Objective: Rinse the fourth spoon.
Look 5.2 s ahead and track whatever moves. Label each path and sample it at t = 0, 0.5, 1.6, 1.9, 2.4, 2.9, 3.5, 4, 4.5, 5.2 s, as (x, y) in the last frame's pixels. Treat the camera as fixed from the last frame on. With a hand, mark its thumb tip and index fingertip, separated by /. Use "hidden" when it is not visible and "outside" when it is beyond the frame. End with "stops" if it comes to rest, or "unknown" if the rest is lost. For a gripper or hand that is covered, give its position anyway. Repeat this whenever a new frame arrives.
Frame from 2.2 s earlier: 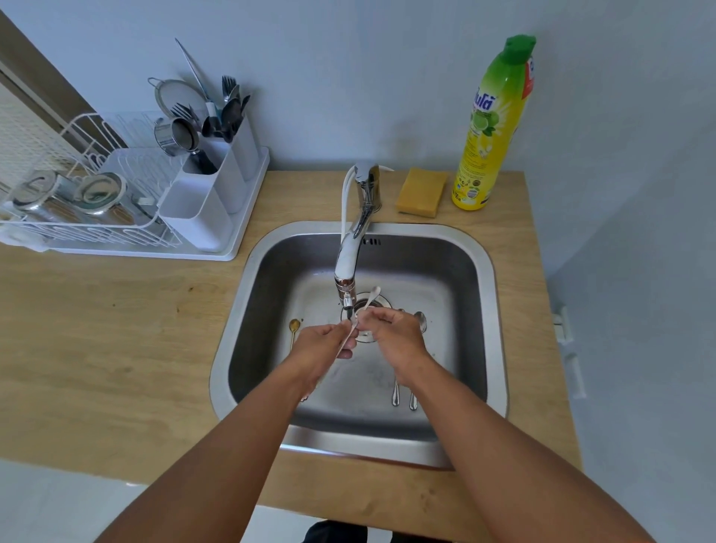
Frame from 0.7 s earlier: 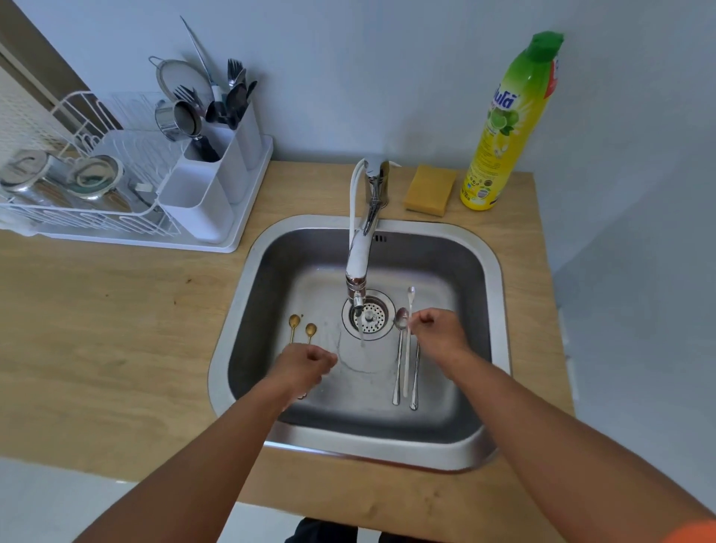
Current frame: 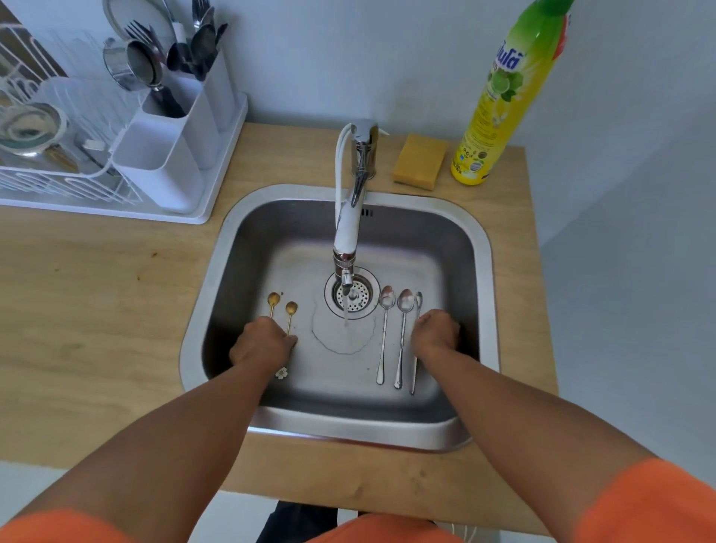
thin silver stirring spoon: (416, 343) (427, 327) stops
gold spoon with flower handle: (288, 339) (300, 340) (400, 359) (428, 369) (416, 358) (417, 364) (413, 358) (393, 325) (398, 316) (380, 316)
left hand: (294, 336)/(281, 343) (301, 339)/(292, 348) (346, 321)/(344, 323) (348, 310)/(349, 315) (351, 299)/(348, 305) (352, 313)/(350, 312) (341, 308)/(352, 315) (332, 296)/(360, 302) (346, 298)/(356, 309) (328, 295)/(334, 313)
right hand: (425, 328)/(417, 327) (413, 311)/(414, 315) (349, 332)/(353, 340) (352, 331)/(356, 339) (351, 320)/(352, 330) (358, 325)/(353, 335) (356, 326)/(352, 340) (359, 316)/(356, 331) (356, 314)/(352, 327) (352, 321)/(348, 328)

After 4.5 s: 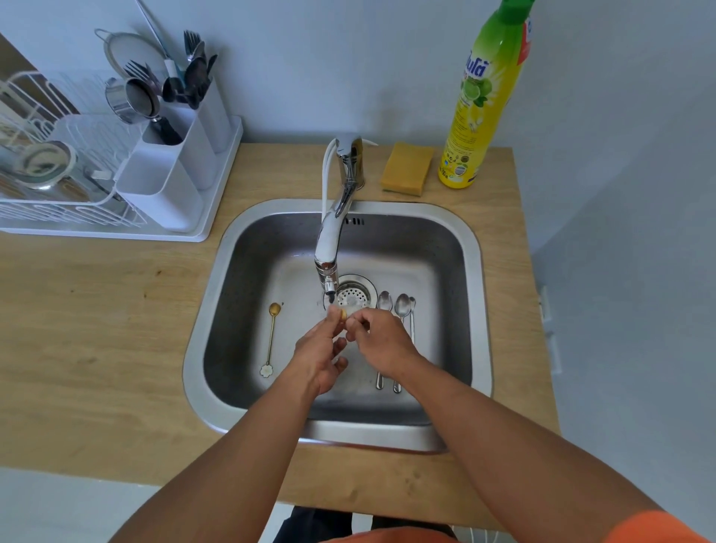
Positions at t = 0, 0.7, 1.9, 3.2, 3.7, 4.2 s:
gold spoon with flower handle: (347, 318) (338, 322) (342, 321) (339, 315) (340, 322) (374, 344)
left hand: (339, 305)/(351, 316) (323, 303)/(330, 321) (334, 325)/(339, 340) (340, 308)/(340, 319) (327, 336)/(338, 345) (307, 343)/(309, 353)
right hand: (350, 320)/(347, 333) (346, 328)/(343, 334) (350, 301)/(345, 307) (340, 301)/(337, 305) (346, 302)/(346, 309) (379, 325)/(377, 339)

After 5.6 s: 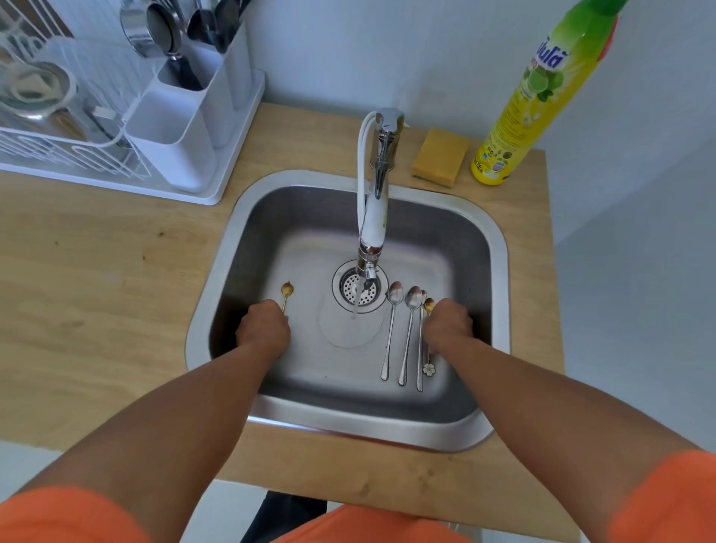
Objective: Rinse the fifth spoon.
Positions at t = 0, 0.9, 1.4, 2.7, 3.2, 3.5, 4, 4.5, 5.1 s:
gold spoon with flower handle: (430, 338) (504, 345) stops
gold spoon with flower handle: (283, 310) (358, 353) (364, 356) (369, 347) (380, 335) (372, 311) (374, 340) (360, 343) (368, 335)
left hand: (281, 318)/(272, 325) (355, 339)/(354, 358) (362, 305)/(360, 309) (359, 299)/(353, 304) (350, 296)/(354, 307) (356, 314)/(362, 304) (368, 284)/(367, 302) (349, 292)/(362, 308) (360, 279)/(371, 300)
right hand: (434, 325)/(434, 327) (354, 326)/(356, 337) (354, 320)/(353, 336) (354, 314)/(353, 328) (362, 317)/(363, 325) (364, 316)/(363, 320) (358, 320)/(357, 326) (352, 319)/(346, 319) (359, 309)/(353, 314)

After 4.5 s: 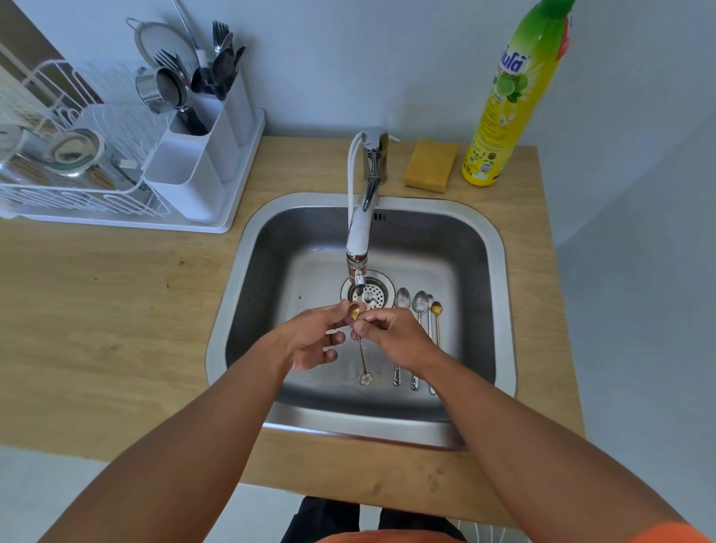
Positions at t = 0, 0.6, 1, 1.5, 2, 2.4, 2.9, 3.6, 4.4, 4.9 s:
gold spoon with flower handle: (361, 347) (370, 341) (365, 341) (359, 340) (356, 325) (351, 330) (358, 327) (360, 329) (430, 341) (426, 343)
left hand: (351, 301)/(365, 315) (360, 287)/(373, 307) (367, 289)/(368, 306) (367, 296)/(363, 307) (357, 322)/(364, 334) (362, 320)/(365, 328) (366, 324)/(361, 326) (360, 335)/(369, 341) (347, 358)/(340, 363) (344, 355)/(337, 360)
right hand: (356, 326)/(351, 327) (362, 316)/(356, 322) (360, 314)/(353, 321) (354, 315)/(350, 326) (362, 301)/(354, 307) (358, 304)/(351, 309) (362, 303)/(357, 307) (359, 307)/(351, 314) (446, 327)/(444, 324) (452, 326)/(450, 324)

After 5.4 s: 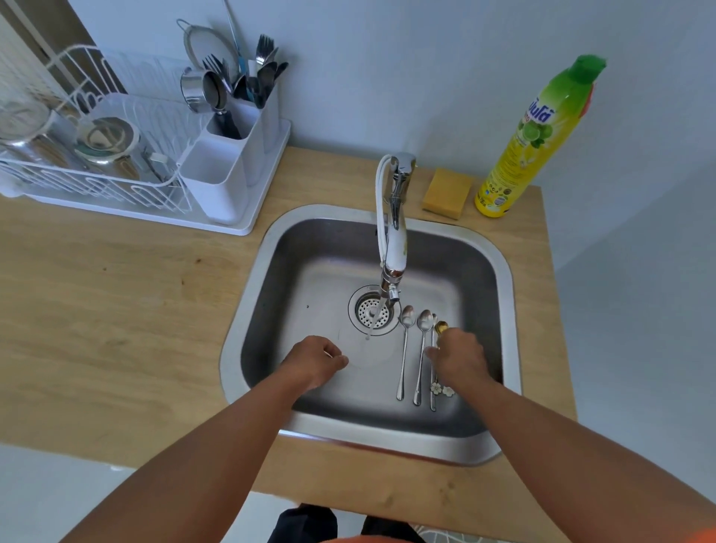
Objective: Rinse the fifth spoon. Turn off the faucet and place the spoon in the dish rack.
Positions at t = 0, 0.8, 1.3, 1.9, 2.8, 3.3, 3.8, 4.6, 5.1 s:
long silver spoon: (404, 353) (404, 353) (404, 353) (404, 353) (425, 352) (394, 348) (334, 302) (159, 101) (200, 154)
long silver spoon: (422, 357) (422, 357) (422, 357) (422, 357) (422, 357) (422, 355) (387, 363) (306, 304) (259, 153)
left hand: (347, 356)/(338, 358) (334, 223)/(329, 235) (386, 171)/(414, 165) (341, 290)/(338, 292) (408, 354)/(398, 361) (381, 349)/(377, 347) (329, 311)/(326, 306) (173, 110)/(159, 110) (207, 169)/(203, 169)
right hand: (429, 348)/(443, 358) (405, 371)/(412, 375) (414, 373)/(421, 378) (421, 371)/(425, 376) (425, 356)/(429, 358) (420, 349)/(428, 352) (384, 357)/(391, 368) (305, 307)/(311, 309) (259, 157)/(262, 167)

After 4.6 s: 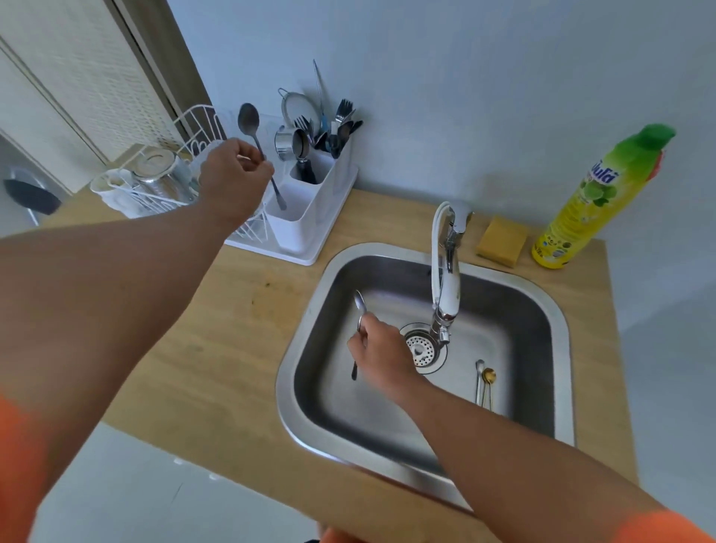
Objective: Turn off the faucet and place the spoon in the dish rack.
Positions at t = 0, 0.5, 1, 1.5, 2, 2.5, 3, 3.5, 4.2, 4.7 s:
thin silver stirring spoon: (478, 390) (478, 390) (478, 390) (478, 390) (478, 390) (478, 390) (478, 390) (462, 411) (373, 340) (306, 268)
gold spoon with flower handle: (484, 395) (484, 395) (484, 395) (484, 395) (484, 395) (484, 395) (484, 395) (484, 395) (459, 406) (388, 383)
long silver spoon: (264, 158) (286, 197) (274, 216) (286, 220) stops
long silver spoon: (358, 335) (332, 199) (317, 150) (310, 193) (313, 181) stops
left hand: (271, 163)/(261, 162) (288, 209)/(284, 208) (280, 214)/(271, 220) (294, 270)/(284, 269) (342, 299)/(343, 297) (432, 373)/(431, 376) (482, 390)/(461, 393) (463, 393)/(453, 394) (366, 321)/(365, 336) (299, 250)/(299, 261)
right hand: (357, 337)/(363, 340) (334, 203)/(336, 211) (318, 154)/(322, 160) (316, 204)/(307, 213) (372, 347)/(370, 352) (490, 409)/(488, 409) (490, 402)/(494, 402) (483, 409)/(485, 407) (453, 393)/(462, 401) (389, 381)/(390, 392)

